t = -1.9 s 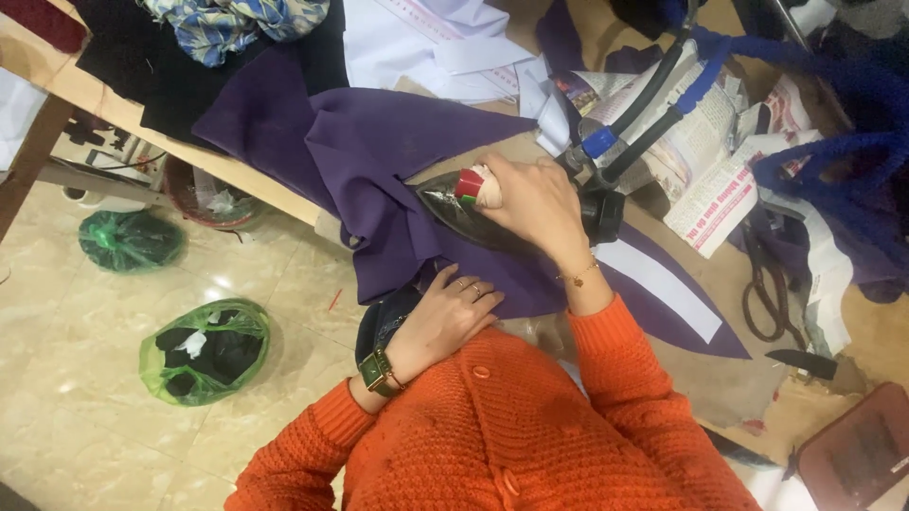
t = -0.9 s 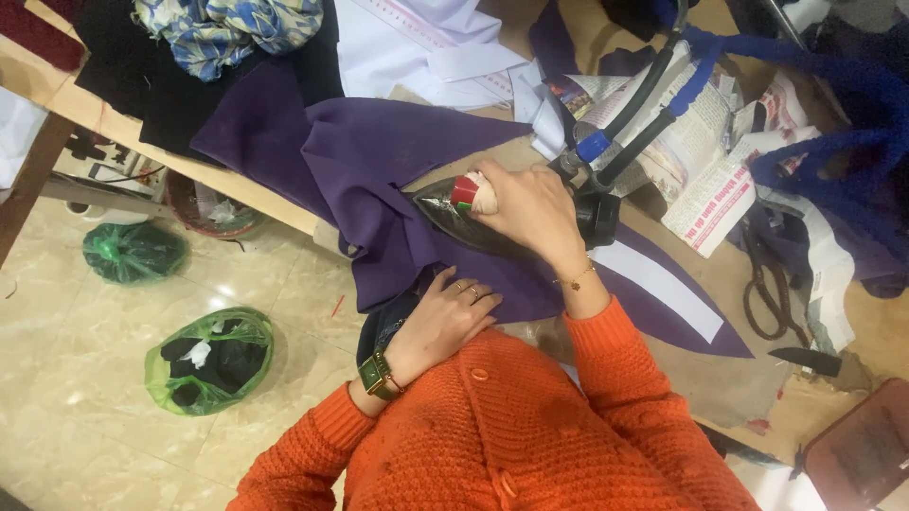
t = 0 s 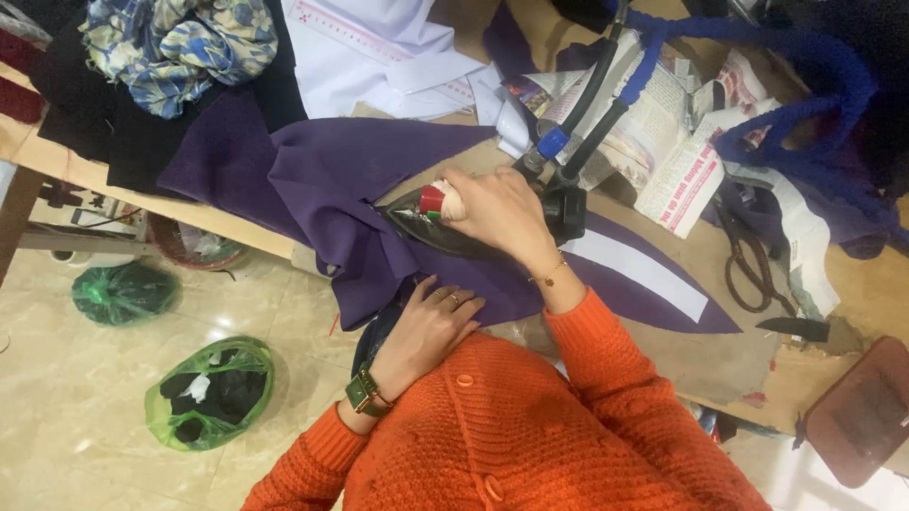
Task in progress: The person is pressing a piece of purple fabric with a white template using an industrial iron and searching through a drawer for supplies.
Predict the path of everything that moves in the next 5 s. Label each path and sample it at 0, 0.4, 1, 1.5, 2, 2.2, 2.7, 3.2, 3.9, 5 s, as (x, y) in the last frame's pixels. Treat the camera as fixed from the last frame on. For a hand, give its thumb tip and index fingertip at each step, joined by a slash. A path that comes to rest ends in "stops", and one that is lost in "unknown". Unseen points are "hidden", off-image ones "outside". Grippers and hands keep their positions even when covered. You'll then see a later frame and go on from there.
industrial steam iron: (481, 219) (485, 218) (486, 217) (487, 217) (487, 217) (487, 216) (494, 214) (633, 316) (708, 330) (695, 287)
left hand: (478, 322)/(482, 303) (479, 323)/(481, 305) (479, 324)/(480, 304) (479, 322)/(479, 303) (480, 321)/(480, 302) (480, 321)/(480, 304) (481, 329)/(482, 309) (492, 313)/(493, 290) (530, 320)/(524, 285) (566, 324)/(559, 285)
right hand: (444, 222)/(448, 190) (445, 224)/(444, 186) (445, 224)/(443, 184) (444, 225)/(442, 185) (443, 224)/(441, 184) (444, 224)/(442, 186) (458, 211)/(466, 184) (604, 319)/(602, 295) (683, 333)/(680, 301) (668, 274)/(678, 256)

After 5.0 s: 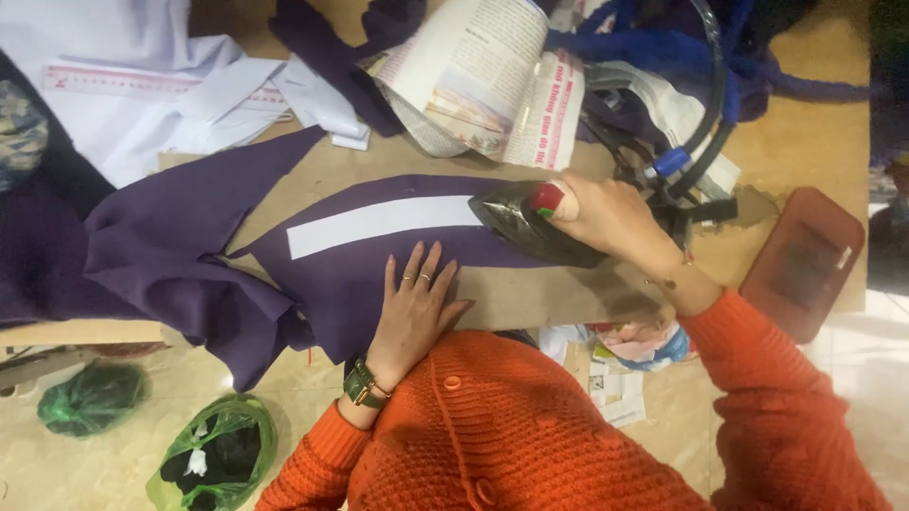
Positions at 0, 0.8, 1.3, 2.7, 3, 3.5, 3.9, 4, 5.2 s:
purple fabric piece with white strip: (405, 241) (405, 241) (405, 241) (405, 241) (405, 241) (405, 241) (376, 267) (374, 270) (384, 275)
left hand: (470, 302)/(454, 263) (493, 302)/(477, 264) (482, 267)/(455, 228) (485, 299)/(481, 277) (447, 316)/(446, 298) (352, 356)/(330, 356) (351, 359)/(345, 365) (352, 356)/(347, 363) (388, 301)/(384, 280)
right hand: (544, 219)/(552, 195) (559, 223)/(565, 190) (557, 219)/(563, 184) stops

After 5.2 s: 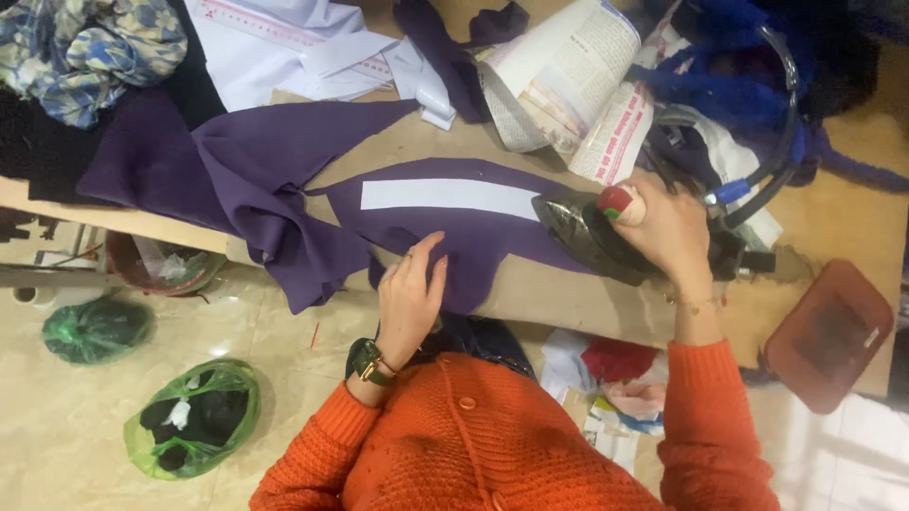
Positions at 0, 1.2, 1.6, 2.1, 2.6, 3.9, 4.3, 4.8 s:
folded newspaper: (571, 88) (571, 88) (571, 88) (571, 88) (595, 73) (572, 51) (573, 67) (573, 67)
left hand: (441, 257)/(442, 237) (479, 236)/(474, 222) (471, 172)/(463, 167) (438, 119)/(433, 111) (556, 29)/(553, 15) (512, 106)/(533, 89) (511, 140)/(515, 130) (560, 314)/(562, 290)

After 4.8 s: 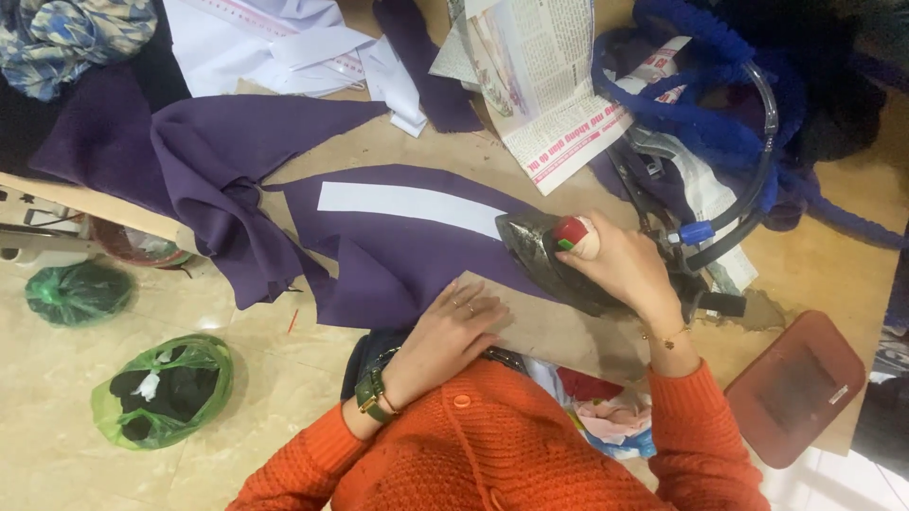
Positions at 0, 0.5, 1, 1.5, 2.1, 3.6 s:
industrial steam iron: (591, 264) (591, 265) (591, 270) (616, 357) (550, 279) (472, 208)
left hand: (503, 341)/(509, 316) (503, 350)/(508, 326) (505, 359)/(511, 332) (490, 359)/(495, 333) (471, 363)/(467, 348) (450, 354)/(448, 331)
right hand: (562, 264)/(573, 226) (559, 264)/(573, 226) (563, 271)/(573, 239) (592, 364)/(584, 339) (519, 284)/(528, 252) (438, 208)/(449, 172)

